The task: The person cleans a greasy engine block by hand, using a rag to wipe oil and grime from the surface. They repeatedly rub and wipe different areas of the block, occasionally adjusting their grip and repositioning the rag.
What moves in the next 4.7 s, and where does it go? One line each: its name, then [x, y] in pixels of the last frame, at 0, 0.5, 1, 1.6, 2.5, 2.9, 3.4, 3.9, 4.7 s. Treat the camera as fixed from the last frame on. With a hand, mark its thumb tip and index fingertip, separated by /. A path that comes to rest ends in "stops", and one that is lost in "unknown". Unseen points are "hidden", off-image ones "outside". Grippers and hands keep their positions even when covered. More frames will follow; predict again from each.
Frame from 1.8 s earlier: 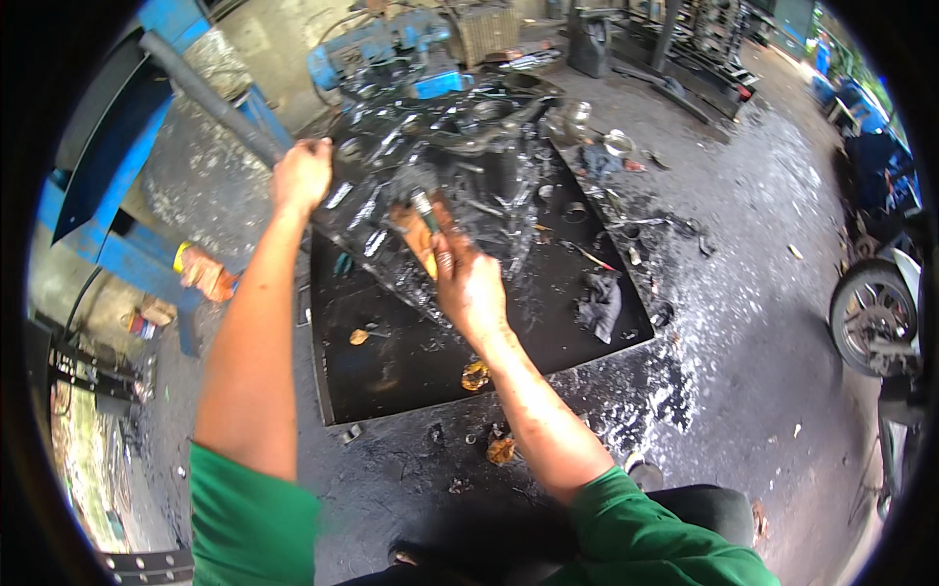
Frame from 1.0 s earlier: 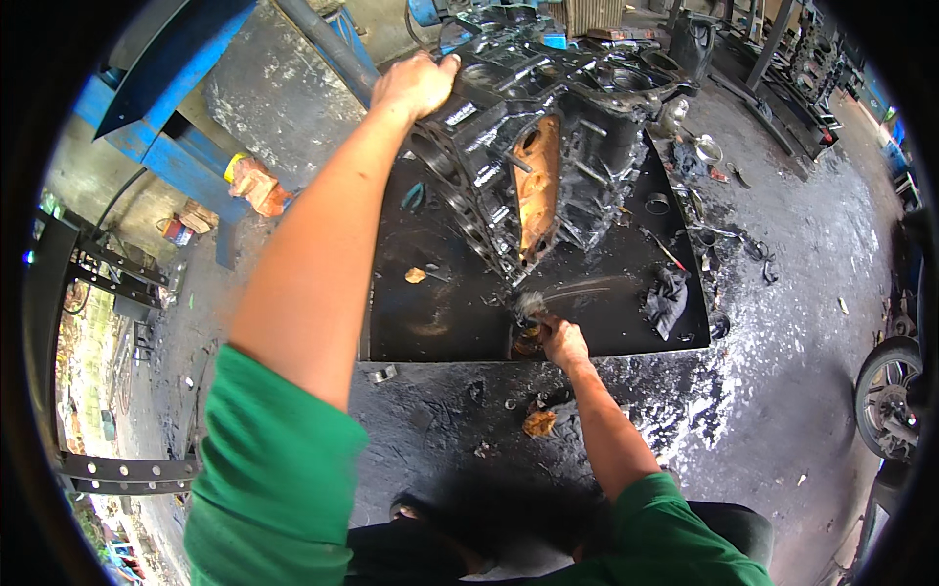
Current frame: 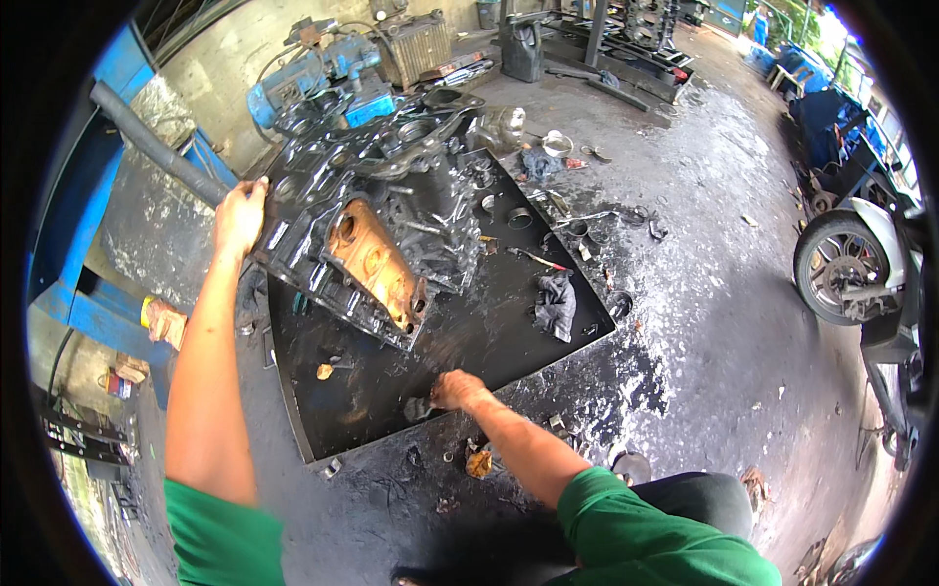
small green-handled cleaning brush: [424, 406] [452, 389] [406, 365] [407, 365] [403, 361] [407, 356] [395, 369] [404, 360] [404, 344]
left hand: [262, 177]/[252, 186] [264, 175]/[256, 185] [262, 175]/[251, 183] [260, 175]/[249, 183] [251, 171]/[240, 180] [250, 166]/[236, 174] stops
right hand: [434, 404]/[442, 393] [465, 385]/[478, 381] [411, 370]/[408, 369] [411, 360]/[415, 365] [408, 358]/[406, 359] [406, 356]/[406, 362] [401, 371]/[402, 377] [403, 369]/[405, 373] [407, 359]/[407, 364]

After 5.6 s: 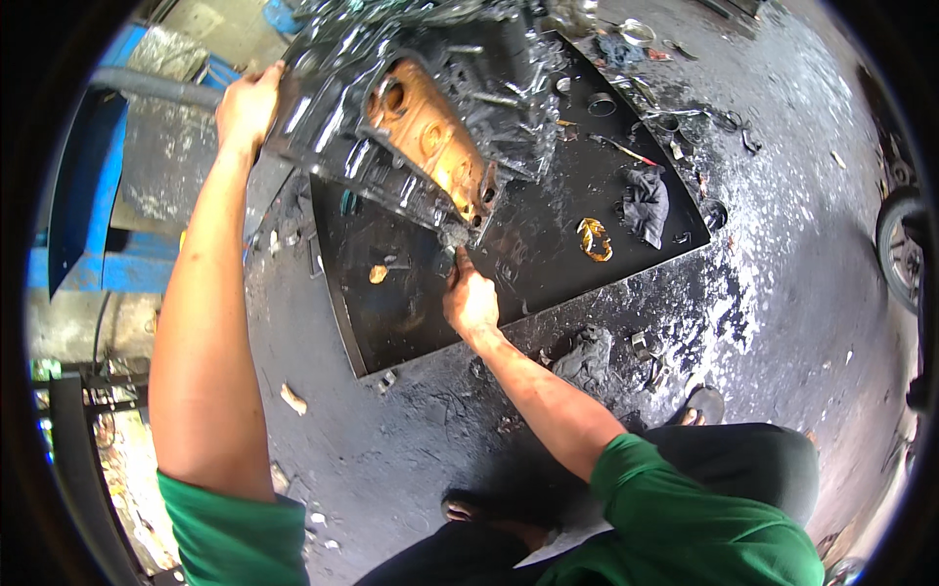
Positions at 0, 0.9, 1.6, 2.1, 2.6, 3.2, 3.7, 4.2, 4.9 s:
small green-handled cleaning brush: [453, 255] [475, 248] [468, 254] [461, 240] [469, 240] [468, 212] [468, 237] [466, 232] [469, 218]
right hand: [456, 274]/[463, 255] [468, 259]/[475, 251] [457, 265]/[473, 248] [461, 251]/[462, 235] [477, 251]/[477, 240] [463, 246]/[469, 236] [470, 242]/[471, 236] [461, 238]/[466, 237] [467, 224]/[480, 225]

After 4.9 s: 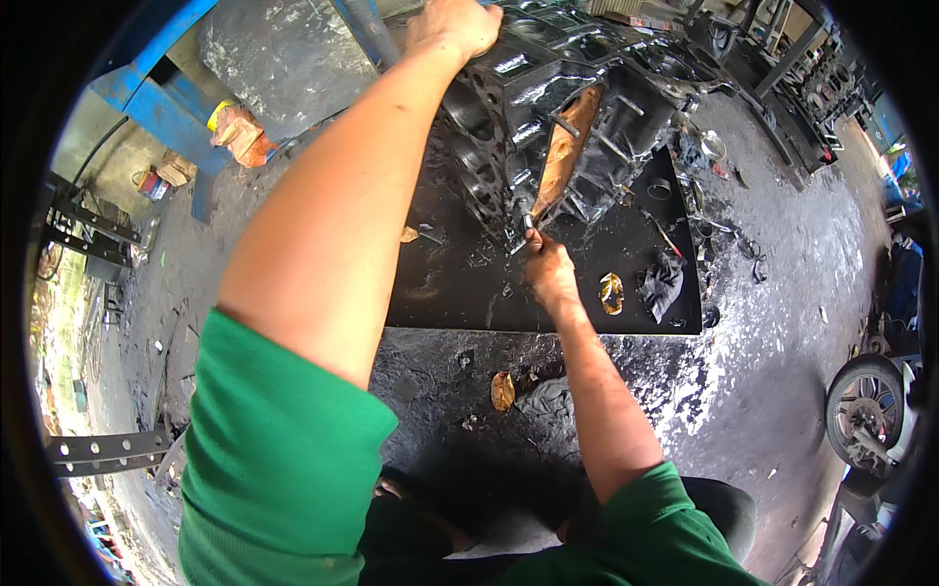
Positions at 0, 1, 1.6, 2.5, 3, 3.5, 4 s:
greasy black engine block: [555, 117] [553, 116] [558, 115] [549, 114] [553, 111] [560, 112] [571, 96]
small green-handled cleaning brush: [530, 227] [533, 223] [527, 241] [525, 234] [542, 232] [525, 291] [552, 197]
right hand: [529, 231]/[532, 237] [534, 227]/[530, 242] [529, 266]/[528, 258] [529, 251]/[532, 228] [541, 250]/[541, 228] [535, 300]/[538, 296] [547, 208]/[550, 193]

